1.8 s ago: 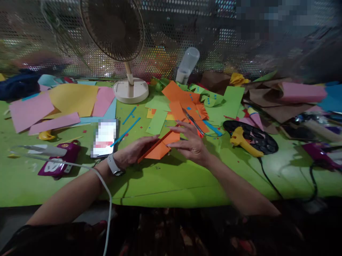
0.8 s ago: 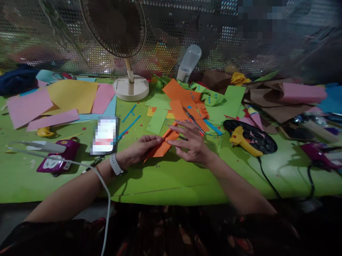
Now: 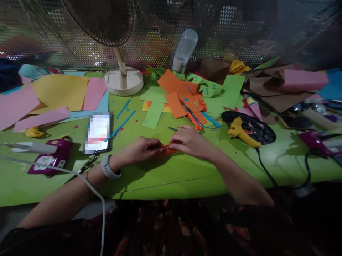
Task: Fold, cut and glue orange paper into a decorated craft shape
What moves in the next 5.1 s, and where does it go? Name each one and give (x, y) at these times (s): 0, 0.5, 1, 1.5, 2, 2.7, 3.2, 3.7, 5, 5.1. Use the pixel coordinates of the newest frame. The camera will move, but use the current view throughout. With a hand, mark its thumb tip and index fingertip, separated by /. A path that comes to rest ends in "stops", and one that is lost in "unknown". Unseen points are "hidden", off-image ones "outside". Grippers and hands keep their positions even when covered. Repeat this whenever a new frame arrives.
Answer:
folded orange paper craft: (166, 149) (166, 151) (160, 132) (162, 140) (165, 142) (166, 145) (165, 145) (165, 148) (165, 145) (164, 144)
left hand: (162, 151)/(163, 154) (165, 151)/(161, 157) (159, 134)/(159, 134) (161, 139)/(162, 141) (162, 141)/(162, 142) (165, 146)/(165, 146) (164, 144)/(167, 141) (165, 146)/(165, 149) (165, 144)/(163, 146) (165, 144)/(163, 145)
right hand: (168, 146)/(170, 147) (168, 145)/(168, 147) (173, 137)/(163, 132) (169, 140)/(163, 138) (169, 135)/(167, 135) (165, 138)/(165, 135) (165, 137)/(168, 121) (169, 130)/(167, 121) (165, 139)/(168, 136) (165, 139)/(167, 132)

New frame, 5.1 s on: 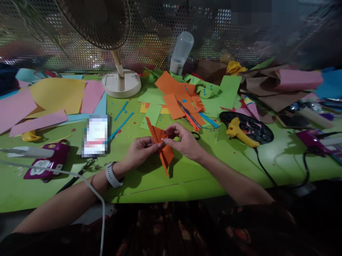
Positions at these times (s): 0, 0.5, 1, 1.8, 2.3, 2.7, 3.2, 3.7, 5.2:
folded orange paper craft: (162, 146) (162, 146) (162, 146) (162, 145) (163, 146) (161, 147) (160, 156) (160, 155) (158, 140)
left hand: (163, 145)/(161, 147) (163, 145)/(160, 146) (163, 145)/(162, 146) (162, 145)/(159, 147) (163, 145)/(162, 145) (162, 145)/(162, 145) (163, 153)/(166, 152) (162, 153)/(165, 152) (158, 143)/(156, 143)
right hand: (163, 140)/(165, 133) (162, 139)/(167, 133) (162, 139)/(166, 140) (164, 139)/(167, 131) (164, 140)/(167, 131) (166, 134)/(169, 130) (164, 152)/(169, 155) (165, 152)/(168, 155) (162, 142)/(166, 140)

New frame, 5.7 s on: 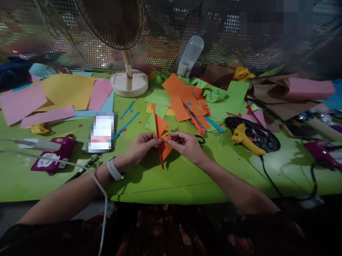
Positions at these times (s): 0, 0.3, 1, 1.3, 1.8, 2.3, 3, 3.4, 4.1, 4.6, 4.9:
right hand: (166, 143)/(167, 137) (168, 142)/(165, 140) (171, 146)/(163, 143) (172, 147)/(165, 145) (173, 148)/(167, 147) (172, 149)/(166, 148) (165, 145)/(171, 153) (167, 143)/(171, 151) (167, 145)/(172, 151) (166, 145)/(173, 152) (167, 147)/(173, 154)

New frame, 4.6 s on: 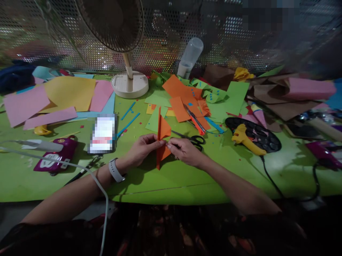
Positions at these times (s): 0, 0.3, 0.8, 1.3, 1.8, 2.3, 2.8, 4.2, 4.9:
folded orange paper craft: (162, 140) (163, 143) (162, 150) (162, 150) (165, 137) (165, 139) (168, 146) (158, 132) (160, 137)
left hand: (165, 143)/(164, 142) (165, 146)/(165, 146) (164, 152)/(166, 151) (162, 153)/(164, 150) (161, 139)/(162, 141) (165, 143)/(166, 141) (166, 150)/(168, 149) (161, 129)/(166, 131) (163, 136)/(169, 138)
right hand: (166, 145)/(173, 152) (167, 147)/(173, 154) (167, 153)/(172, 158) (168, 153)/(171, 159) (168, 140)/(173, 147) (167, 143)/(173, 151) (186, 120)/(187, 127) (161, 146)/(167, 147) (170, 156)/(161, 154)

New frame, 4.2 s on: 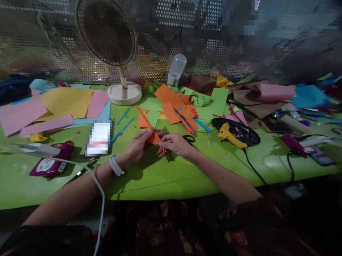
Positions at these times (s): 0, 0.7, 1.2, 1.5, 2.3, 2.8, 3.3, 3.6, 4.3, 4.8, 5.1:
left hand: (154, 130)/(159, 132) (156, 136)/(162, 138) (157, 136)/(162, 136) (157, 136)/(159, 136) (159, 140)/(162, 140) (159, 142)/(161, 143) (160, 141)/(162, 140) stops
right hand: (155, 145)/(160, 146) (163, 153)/(155, 151) (162, 146)/(161, 147) (161, 143)/(162, 144) (162, 142)/(165, 145) (161, 142)/(165, 145) (159, 144)/(163, 146) (161, 143)/(164, 144) (160, 143)/(164, 144) (161, 142)/(166, 142) (158, 144)/(162, 148)

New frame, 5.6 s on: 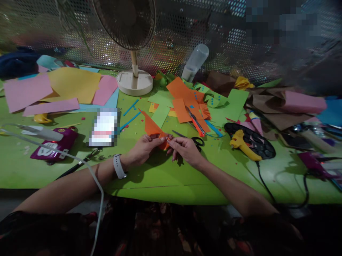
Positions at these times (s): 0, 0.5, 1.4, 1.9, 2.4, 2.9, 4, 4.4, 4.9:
folded orange paper craft: (158, 133) (157, 133) (161, 135) (163, 138) (163, 137) (161, 135) (168, 142) (172, 137) (172, 125)
left hand: (167, 139)/(170, 137) (166, 139)/(170, 138) (168, 141)/(171, 142) (171, 148)/(171, 150) (172, 147)/(172, 148) (169, 143)/(171, 144) (170, 153)/(170, 154) (166, 146)/(166, 148) (163, 132)/(161, 138)
right hand: (168, 142)/(169, 149) (167, 142)/(169, 149) (172, 146)/(171, 152) (172, 154)/(171, 160) (173, 152)/(169, 157) (169, 148)/(169, 154) (177, 140)/(180, 141) (177, 138)/(179, 142) (176, 139)/(176, 138)

